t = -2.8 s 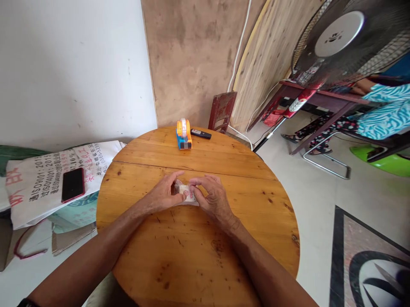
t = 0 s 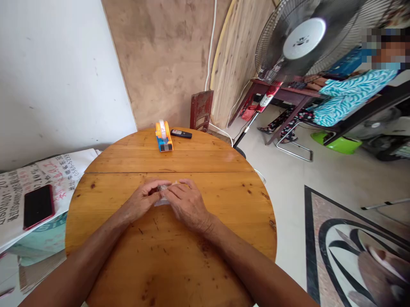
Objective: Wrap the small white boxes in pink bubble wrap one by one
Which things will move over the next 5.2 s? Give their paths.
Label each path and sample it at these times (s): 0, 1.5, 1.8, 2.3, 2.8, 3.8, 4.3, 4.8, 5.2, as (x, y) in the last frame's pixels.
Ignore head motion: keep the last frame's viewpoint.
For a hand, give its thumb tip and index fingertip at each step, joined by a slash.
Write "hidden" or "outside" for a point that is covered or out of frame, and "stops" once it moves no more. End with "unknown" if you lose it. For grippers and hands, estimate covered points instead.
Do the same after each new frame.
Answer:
pink bubble wrap sheet: (163, 197) (167, 194) (169, 194) (171, 194) (168, 195) stops
left hand: (166, 191)/(171, 184) (165, 191)/(171, 185) (166, 192)/(171, 187) (170, 190)/(169, 192) (168, 191)/(169, 190) (165, 193)/(164, 175) stops
right hand: (169, 194)/(163, 196) (173, 188)/(165, 185) (176, 187)/(166, 184) (178, 190)/(168, 186) (173, 190)/(168, 189) (172, 191)/(169, 193) (172, 189)/(169, 190) (171, 189)/(169, 186) (172, 189)/(169, 190)

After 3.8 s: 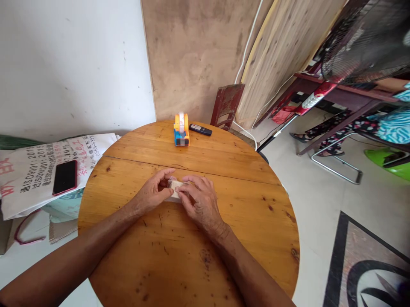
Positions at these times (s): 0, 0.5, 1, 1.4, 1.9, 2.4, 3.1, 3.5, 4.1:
small white box with red label: (175, 189) (176, 190) (175, 189) (175, 191) (179, 198) (180, 201) (181, 203) (182, 207) (182, 207)
pink bubble wrap sheet: (175, 190) (177, 191) (175, 190) (176, 191) (180, 195) (183, 192) (185, 190) (182, 194) (183, 198)
left hand: (174, 191)/(176, 172) (172, 190)/(174, 171) (171, 190)/(173, 171) (174, 193)/(174, 172) (175, 200)/(178, 171) (177, 205)/(179, 169) (180, 203)/(181, 171) (176, 191)/(180, 171) (180, 181)/(190, 170)
right hand: (182, 191)/(179, 192) (183, 188)/(179, 189) (182, 188)/(180, 185) (183, 189)/(180, 189) (188, 184)/(186, 186) (194, 170)/(194, 173) (191, 149)/(193, 153) (190, 146)/(188, 147) (179, 182)/(191, 177)

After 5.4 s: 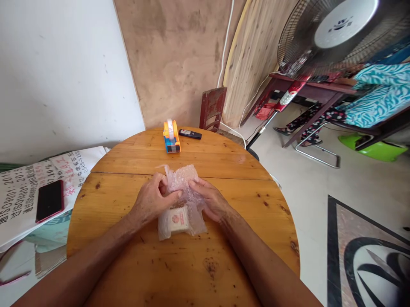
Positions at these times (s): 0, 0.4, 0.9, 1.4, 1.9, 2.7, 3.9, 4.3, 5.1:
pink bubble wrap sheet: (182, 203) (180, 191) (178, 193) (182, 201) (177, 215) (176, 214) (178, 211) (174, 209) (175, 205)
left hand: (180, 192)/(166, 189) (164, 179)/(160, 171) (154, 176)/(148, 157) (164, 207)/(172, 203) (171, 201)/(175, 192) (171, 215)/(181, 179) (173, 218)/(184, 183) (167, 215)/(181, 190) (175, 218)/(185, 189)
right hand: (189, 183)/(182, 182) (200, 174)/(202, 181) (202, 180)/(204, 167) (203, 180)/(204, 167) (205, 180)/(208, 165) (204, 191)/(202, 194) (193, 197)/(184, 185) (192, 191)/(191, 181) (200, 181)/(194, 174)

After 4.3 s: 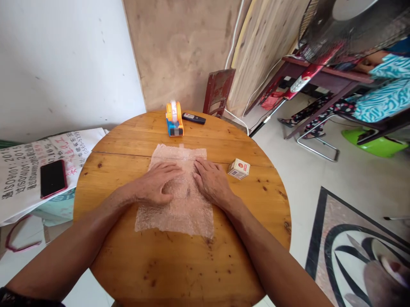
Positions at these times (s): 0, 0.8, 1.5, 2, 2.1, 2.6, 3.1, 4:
small white box with red label: (240, 169) (240, 169) (236, 177) (193, 182) (194, 178) (191, 181) (181, 182) (182, 183)
left hand: (170, 195)/(184, 173) (178, 198)/(189, 172) (176, 200)/(185, 178) (177, 202)/(191, 165) (175, 201)/(189, 162) (165, 187)/(182, 157) (164, 188)/(182, 160) (165, 186)/(183, 163)
right hand: (196, 174)/(194, 165) (204, 165)/(198, 158) (237, 175)/(236, 161) (188, 180)/(181, 170) (193, 175)/(188, 165) (188, 190)/(185, 172) (186, 191)/(180, 170) (198, 170)/(197, 162)

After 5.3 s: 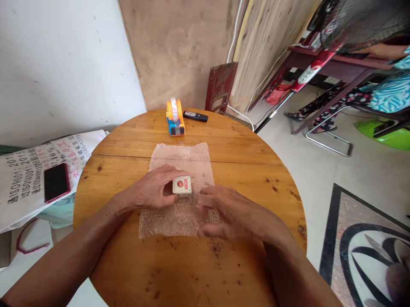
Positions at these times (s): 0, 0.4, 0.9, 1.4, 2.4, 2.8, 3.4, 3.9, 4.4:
small white box with red label: (182, 187) (182, 186) (180, 184) (180, 188) (182, 192) (174, 191) hidden hidden hidden
pink bubble wrap sheet: (179, 191) (180, 186) (179, 171) (184, 175) (188, 178) (187, 171) (182, 172) (177, 171) (185, 171)
left hand: (173, 193)/(189, 176) (178, 197)/(189, 178) (178, 191)/(176, 179) (176, 186)/(170, 186) (177, 186)/(179, 180) (176, 182)/(178, 178) (156, 181)/(151, 168) (162, 186)/(157, 181) (172, 183)/(167, 184)
right hand: (202, 230)/(205, 219) (194, 219)/(191, 226) (192, 179)/(190, 182) (186, 181)/(190, 184) (195, 176)/(192, 177) (179, 199)/(176, 190) (176, 197)/(173, 190) (175, 197)/(173, 192) (177, 198)/(173, 189)

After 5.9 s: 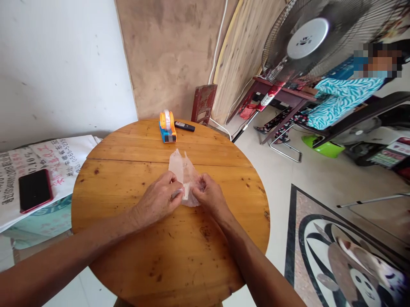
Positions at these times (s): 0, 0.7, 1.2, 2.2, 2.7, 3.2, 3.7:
small white box with red label: (186, 192) (186, 196) (185, 198) (179, 197) stops
right hand: (195, 189)/(196, 185) (187, 182)/(192, 165) (190, 191)/(191, 170) (201, 171)/(187, 164) (197, 169)/(190, 170) (185, 151)/(182, 158) (191, 160)/(187, 159)

